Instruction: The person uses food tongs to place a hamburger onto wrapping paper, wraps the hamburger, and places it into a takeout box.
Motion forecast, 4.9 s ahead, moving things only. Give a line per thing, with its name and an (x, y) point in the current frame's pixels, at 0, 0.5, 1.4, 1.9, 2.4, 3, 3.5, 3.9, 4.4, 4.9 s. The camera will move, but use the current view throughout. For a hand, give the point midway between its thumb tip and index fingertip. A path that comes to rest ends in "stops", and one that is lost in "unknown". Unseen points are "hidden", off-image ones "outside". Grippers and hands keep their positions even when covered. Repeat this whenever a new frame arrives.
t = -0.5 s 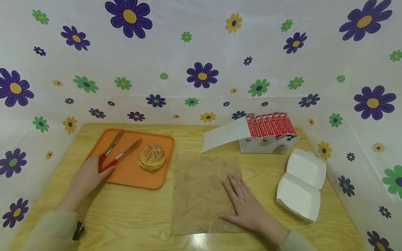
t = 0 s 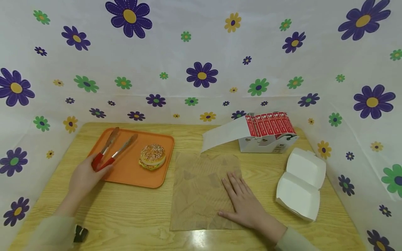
red-handled food tongs: (107, 155) (109, 162) (123, 175) (127, 175) (131, 174) (161, 186) (173, 193) (177, 194) (173, 192) (156, 174)
sesame seed hamburger: (152, 157) (152, 157) (152, 157) (152, 156) (159, 151) (191, 168) (204, 179) (208, 183) stops
left hand: (111, 160) (112, 168) (127, 177) (131, 177) (135, 177) (163, 186) (176, 192) (178, 193) (174, 190) (159, 174)

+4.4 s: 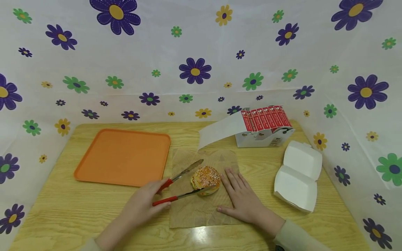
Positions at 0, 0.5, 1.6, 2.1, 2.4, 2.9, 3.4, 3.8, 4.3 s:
red-handled food tongs: (171, 191) (152, 174) (125, 162) stops
left hand: (172, 189) (155, 174) (128, 163) (127, 162) (127, 159) (137, 153) (157, 150) (167, 149) (176, 149)

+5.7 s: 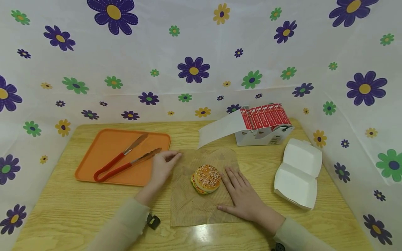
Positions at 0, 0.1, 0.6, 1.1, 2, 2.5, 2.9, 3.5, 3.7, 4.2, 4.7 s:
left hand: (184, 153) (186, 153) (207, 169) (214, 181) (208, 188) (209, 189) (209, 188) (208, 187) stops

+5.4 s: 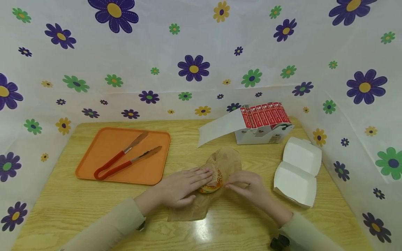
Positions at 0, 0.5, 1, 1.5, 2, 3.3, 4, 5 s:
left hand: (206, 184) (205, 185) (201, 182) (200, 179) (199, 178) (204, 185) (202, 184) unknown
right hand: (225, 184) (218, 170) (215, 166) (212, 165) (210, 166) (213, 163) (234, 150) (239, 149)

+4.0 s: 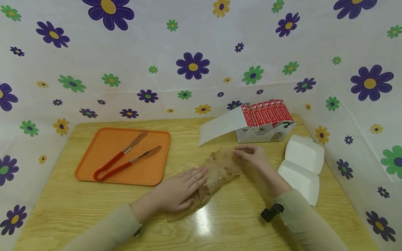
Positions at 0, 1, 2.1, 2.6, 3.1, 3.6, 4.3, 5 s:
right hand: (235, 149) (241, 148) (237, 148) (234, 145) (237, 144) (239, 148) (231, 146) (215, 157)

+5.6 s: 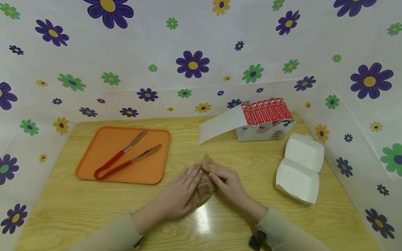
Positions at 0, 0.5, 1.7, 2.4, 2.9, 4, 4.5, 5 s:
left hand: (201, 182) (196, 182) (177, 195) (179, 192) (190, 184) (202, 168) (205, 166) (205, 166)
right hand: (208, 169) (200, 180) (202, 188) (203, 187) (203, 186) (207, 189) (214, 182) (204, 192)

